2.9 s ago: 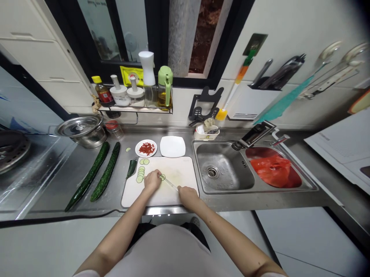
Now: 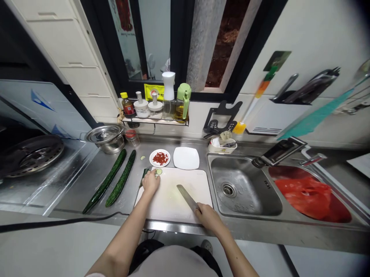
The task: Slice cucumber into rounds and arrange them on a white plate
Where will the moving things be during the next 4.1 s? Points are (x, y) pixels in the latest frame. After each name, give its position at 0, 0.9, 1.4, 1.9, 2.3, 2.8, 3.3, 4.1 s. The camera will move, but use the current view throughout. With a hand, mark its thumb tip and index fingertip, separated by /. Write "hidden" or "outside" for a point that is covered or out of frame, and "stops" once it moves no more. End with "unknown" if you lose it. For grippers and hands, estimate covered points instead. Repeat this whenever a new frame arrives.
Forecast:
kitchen knife with black handle: (190, 201) (194, 202) (197, 201) (192, 208) (189, 209) (188, 208) (188, 208) (185, 205)
round cucumber slice: (159, 172) (167, 176) (174, 191) stops
left hand: (157, 176)/(156, 170) (164, 177)/(164, 176) (174, 187)/(177, 191) (174, 193)/(174, 188) stops
right hand: (197, 209)/(196, 211) (201, 210)/(200, 212) (202, 209)/(201, 210) (198, 214)/(198, 217) (196, 217)/(195, 219) (197, 217)/(196, 218) (197, 219)/(194, 218) (193, 213)/(190, 212)

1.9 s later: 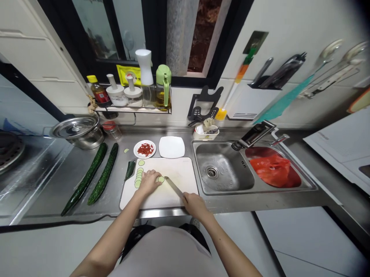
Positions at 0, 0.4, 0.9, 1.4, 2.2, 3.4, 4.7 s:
right hand: (184, 198)/(184, 200) (182, 200)/(181, 202) (183, 200)/(182, 201) (183, 201)/(181, 201) (179, 197)/(177, 197) (182, 202)/(180, 200) (183, 195)/(182, 196)

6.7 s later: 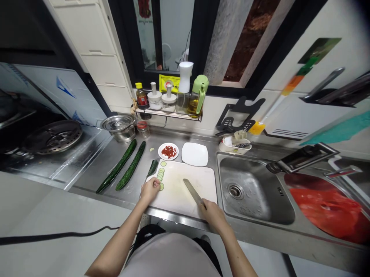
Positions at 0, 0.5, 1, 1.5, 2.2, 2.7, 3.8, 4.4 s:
kitchen knife with black handle: (195, 195) (195, 195) (194, 195) (198, 195) (198, 196) (200, 197) (194, 204) (194, 202)
round cucumber slice: (164, 163) (164, 163) (164, 163) (164, 163) (165, 164) (176, 179) (179, 186) (179, 186)
right hand: (202, 204)/(201, 207) (201, 205)/(201, 208) (201, 204)/(200, 207) (204, 205)/(204, 208) (204, 206)/(204, 209) (207, 207)/(206, 209) (201, 213)/(200, 215) (203, 212)/(201, 212)

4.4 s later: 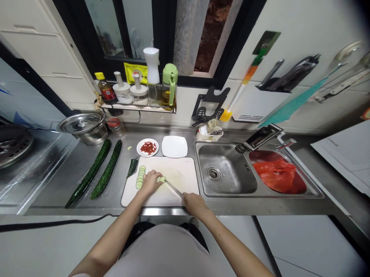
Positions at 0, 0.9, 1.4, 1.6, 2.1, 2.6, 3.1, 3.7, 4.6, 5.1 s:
kitchen knife with black handle: (177, 192) (176, 192) (178, 197) (179, 197) (177, 197) (179, 198) (179, 200) (184, 203) (170, 196) (168, 195)
round cucumber slice: (162, 179) (163, 180) (163, 179) (163, 179) (163, 180) (163, 180) (163, 180) (165, 181) (149, 185) (140, 188)

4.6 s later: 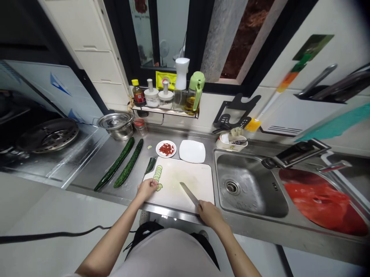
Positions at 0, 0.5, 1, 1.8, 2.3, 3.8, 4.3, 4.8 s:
kitchen knife with black handle: (192, 196) (191, 196) (205, 191) (212, 189) (212, 184) (215, 182) stops
white square plate: (192, 151) (192, 151) (192, 151) (192, 151) (192, 151) (194, 153) (186, 169) (182, 177)
round cucumber slice: (164, 186) (155, 186) stops
right hand: (200, 206)/(199, 209) (200, 205)/(199, 208) (206, 196)/(206, 195) (211, 193)/(213, 189) (210, 191)/(213, 191) (208, 162)/(207, 163) (201, 180)/(200, 181) (198, 188)/(197, 190)

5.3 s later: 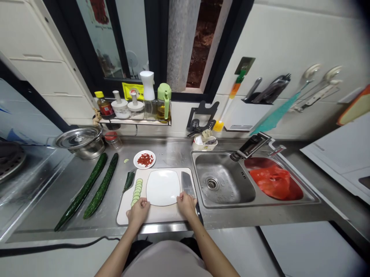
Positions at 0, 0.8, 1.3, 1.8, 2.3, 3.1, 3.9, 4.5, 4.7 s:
round cucumber slice: (135, 201) (135, 201) (135, 201) (135, 201) (133, 205) (157, 182) (161, 179) (162, 171) (162, 171)
left hand: (148, 202)/(148, 203) (147, 202)/(147, 203) (142, 202)/(140, 201) (134, 205)/(129, 204) (133, 205)/(132, 205) (155, 180)/(154, 178) (157, 172)/(162, 179) (164, 172)/(162, 172) (163, 173)/(161, 171)
right hand: (180, 197)/(179, 198) (179, 197)/(180, 200) (180, 192)/(181, 195) (177, 194)/(177, 198) (179, 195)/(178, 198) (163, 179)/(161, 175) (165, 176)/(162, 177) (166, 172)/(165, 174) (166, 173)/(164, 174)

